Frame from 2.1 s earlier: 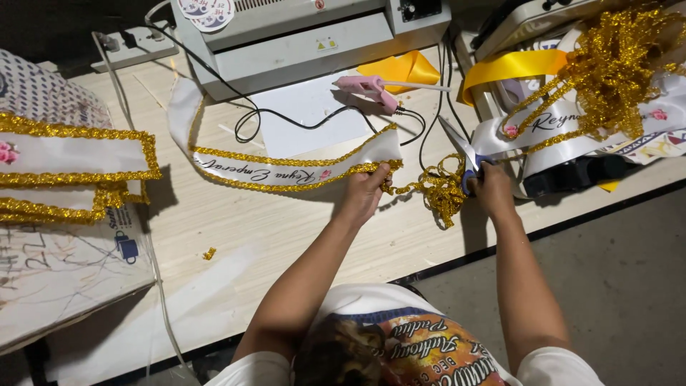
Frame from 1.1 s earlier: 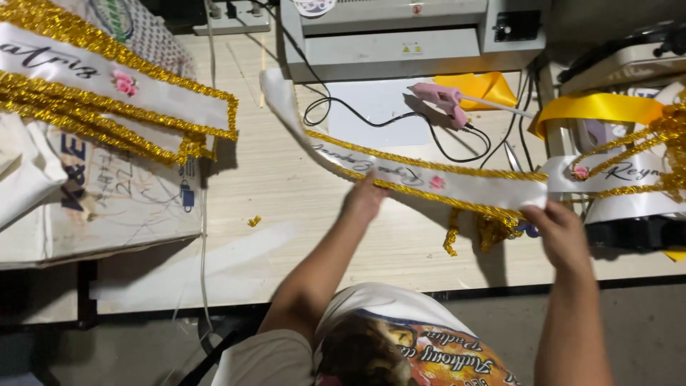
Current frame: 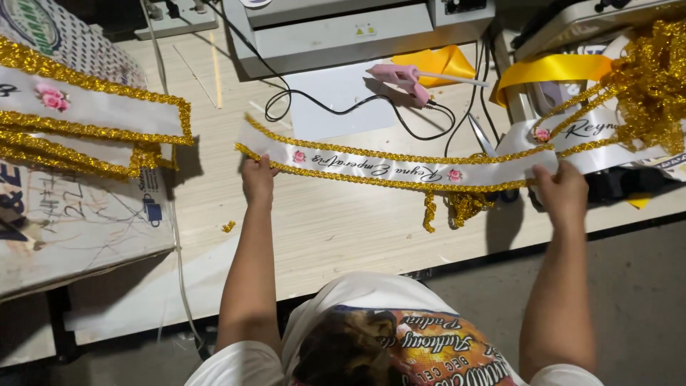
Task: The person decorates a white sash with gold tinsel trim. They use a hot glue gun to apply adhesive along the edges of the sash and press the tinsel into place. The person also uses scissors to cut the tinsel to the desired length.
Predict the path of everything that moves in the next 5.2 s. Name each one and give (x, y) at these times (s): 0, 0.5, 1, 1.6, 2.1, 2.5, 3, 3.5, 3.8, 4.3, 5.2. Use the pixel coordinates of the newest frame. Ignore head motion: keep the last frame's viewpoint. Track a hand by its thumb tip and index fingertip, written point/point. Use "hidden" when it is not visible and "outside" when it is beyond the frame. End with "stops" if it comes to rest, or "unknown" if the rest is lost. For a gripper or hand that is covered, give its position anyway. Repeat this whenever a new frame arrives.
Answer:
white lettered sash with gold edging: (402, 172) (419, 175) (389, 178) (416, 170) (421, 163) (430, 161) stops
blue-handled scissors: (489, 150) (489, 150) (489, 150) (489, 150) (489, 150) (489, 150) (508, 182) (485, 210) (374, 211) (363, 211) (373, 216)
pink hot glue gun: (402, 77) (402, 77) (402, 77) (402, 77) (402, 77) (402, 77) (402, 77) (402, 77) (402, 77) (402, 77) (377, 75)
left hand: (265, 153)/(266, 153) (299, 150)/(303, 158) (277, 155)/(283, 159) (272, 163)/(271, 163) (281, 164)/(279, 165) (290, 169)/(259, 162) (323, 178)/(315, 163) (317, 179)/(312, 164) (313, 179)/(306, 166) (317, 180)/(311, 169) (323, 187)/(318, 176)
right hand: (536, 169)/(550, 170) (347, 169)/(352, 125) (398, 171)/(401, 162) (462, 181)/(466, 165) (502, 174)/(508, 144) (522, 197)/(527, 196) (504, 193)/(517, 179) (515, 223)/(511, 206) (397, 222)/(400, 212) (384, 211)/(386, 205) (388, 85)/(385, 73)

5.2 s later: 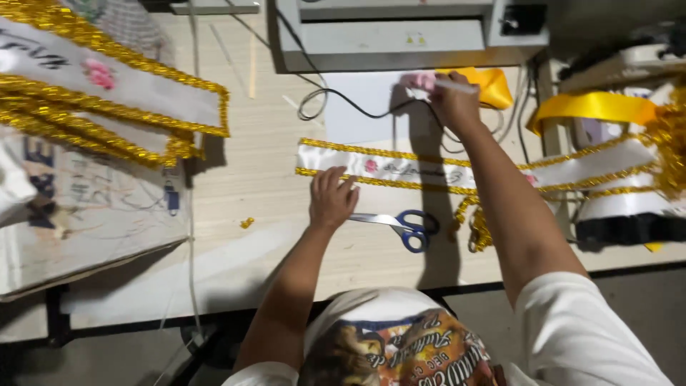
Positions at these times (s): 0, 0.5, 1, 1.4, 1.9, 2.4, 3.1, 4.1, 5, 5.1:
pink hot glue gun: (427, 84) (438, 99) (450, 83) (450, 83) (450, 83) (450, 83) (450, 83) (450, 83) (450, 78) (451, 77)
small bundle of gold tinsel trim: (477, 225) (477, 225) (477, 240) (493, 237) (490, 229) (500, 220) (494, 210) (495, 210) (484, 225) (484, 225)
left hand: (357, 191)/(354, 180) (354, 192)/(351, 184) (399, 200)/(393, 188) (441, 206)/(431, 190) (443, 202)/(444, 198) (407, 224)/(424, 218) (383, 212)/(380, 203) (360, 207)/(363, 195) (335, 212)/(334, 209) (335, 212)/(334, 209)
right hand: (437, 97)/(436, 84) (446, 124)/(451, 110) (474, 222)/(475, 205) (509, 208)/(513, 201) (504, 207)/(499, 205) (415, 229)/(411, 203) (400, 212)/(397, 214) (410, 210)/(407, 215) (459, 97)/(471, 91) (463, 96)/(474, 88)

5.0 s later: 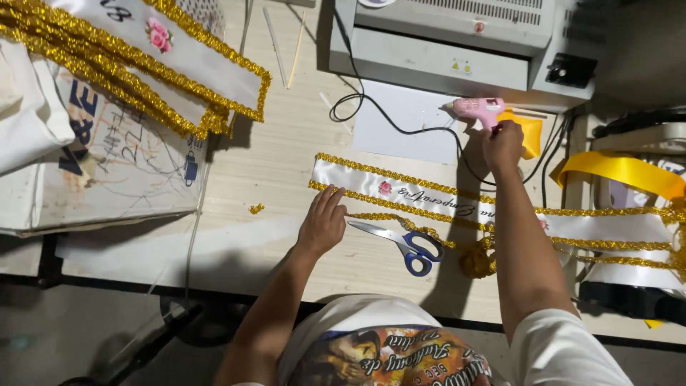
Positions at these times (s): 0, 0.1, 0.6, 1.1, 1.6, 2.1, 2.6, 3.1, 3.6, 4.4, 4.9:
pink hot glue gun: (481, 110) (482, 110) (511, 98) (351, 153) (332, 160) (328, 162) (335, 153) (340, 146) (344, 135) (447, 102) (488, 104)
right hand: (484, 131)/(498, 128) (488, 131)/(500, 126) (499, 116)/(515, 107) (369, 170)/(360, 155) (343, 174)/(350, 162) (341, 176)/(344, 163) (345, 168)/(352, 154) (348, 160)/(356, 147) (352, 150)/(360, 137) (444, 117)/(446, 111) (481, 118)/(484, 113)

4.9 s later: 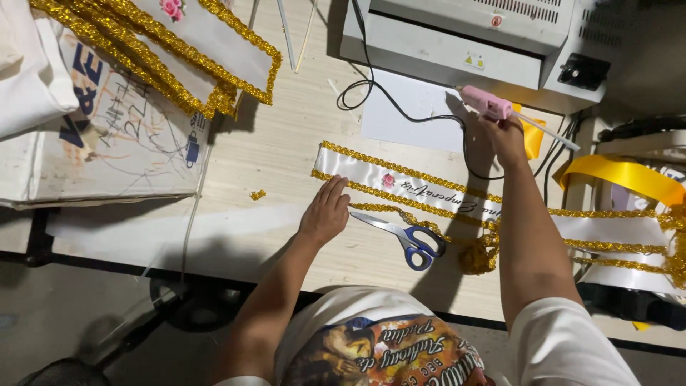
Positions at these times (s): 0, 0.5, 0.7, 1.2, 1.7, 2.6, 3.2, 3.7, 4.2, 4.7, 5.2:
small bundle of gold tinsel trim: (479, 255) (472, 252) (494, 226) (433, 206) (387, 154) (387, 156) (387, 157) (389, 161) (478, 210) (473, 207) (480, 206)
left hand: (345, 204)/(346, 196) (340, 201)/(343, 192) (339, 181)/(339, 179) (312, 154)/(312, 154) (316, 156)/(309, 153) (316, 177)/(314, 165) (324, 181)/(320, 170) (321, 182)/(320, 171) (321, 182)/(318, 172) (304, 175)/(306, 170) (312, 173)/(312, 169)
right hand: (481, 119)/(485, 114) (455, 165)/(469, 146) (342, 185)/(341, 166) (326, 134)/(325, 134) (322, 136)/(324, 127) (326, 138)/(325, 129) (329, 136)/(329, 127) (330, 134)/(337, 120) (324, 173)/(317, 160) (322, 175)/(314, 161) (336, 160)/(324, 140)

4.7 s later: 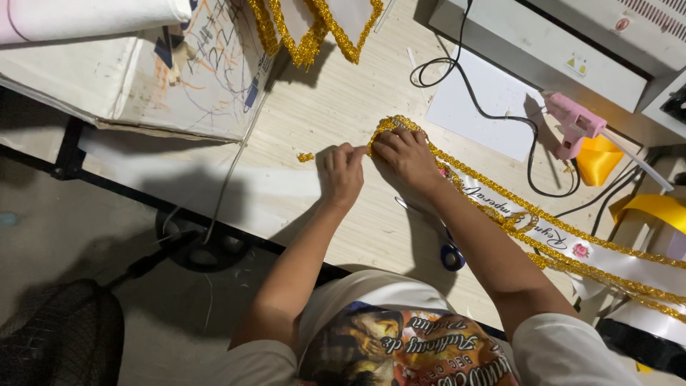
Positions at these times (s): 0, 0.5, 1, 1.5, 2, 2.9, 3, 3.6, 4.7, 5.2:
small bundle of gold tinsel trim: (514, 225) (523, 227) (528, 228) (533, 228) (531, 226) (520, 229) (520, 230) (532, 233) stops
left hand: (360, 154)/(364, 149) (371, 155)/(374, 151) (372, 159)/(375, 152) (371, 159)/(373, 152) (373, 158)/(372, 152) stops
right hand: (380, 159)/(375, 141) (396, 146)/(391, 121) (396, 144)/(387, 120) (405, 139)/(390, 122) (399, 128)/(392, 119) (381, 150)/(381, 137) (382, 144)/(384, 136) (398, 118)/(397, 122) (403, 141)/(399, 134) (411, 116)/(404, 115)

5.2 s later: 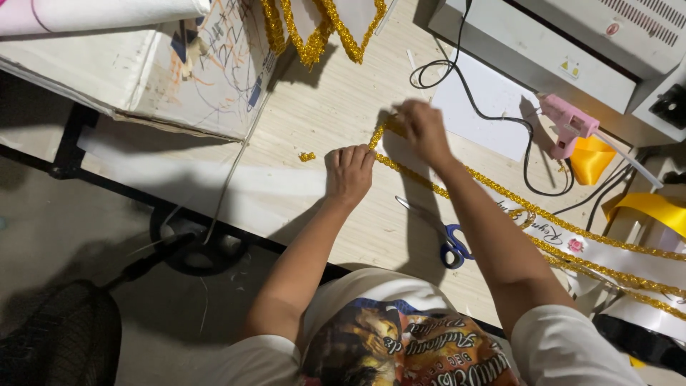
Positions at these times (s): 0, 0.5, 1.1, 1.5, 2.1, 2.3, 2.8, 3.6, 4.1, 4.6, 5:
small bundle of gold tinsel trim: (525, 222) (516, 222) (518, 222) (518, 220) (494, 225) (493, 225) (495, 228) (495, 226) (501, 228) (501, 232) (509, 225)
left hand: (372, 157)/(372, 151) (371, 157)/(371, 152) (356, 158)/(363, 149) (366, 157)/(371, 151) (366, 159)/(372, 151) (366, 161)/(372, 153) (366, 164)/(372, 155) (366, 164)/(373, 155) (356, 153)/(359, 147) (387, 120)/(380, 112) (379, 131)/(378, 126)
right hand: (405, 113)/(398, 113) (387, 155)/(389, 135) (390, 138)/(385, 127) (388, 110)/(391, 111) (384, 169)/(378, 149) (381, 167)/(377, 143) (384, 148)/(384, 141) (392, 120)/(392, 118) (384, 127)/(384, 119) (389, 134)/(393, 120) (389, 134)/(393, 109)

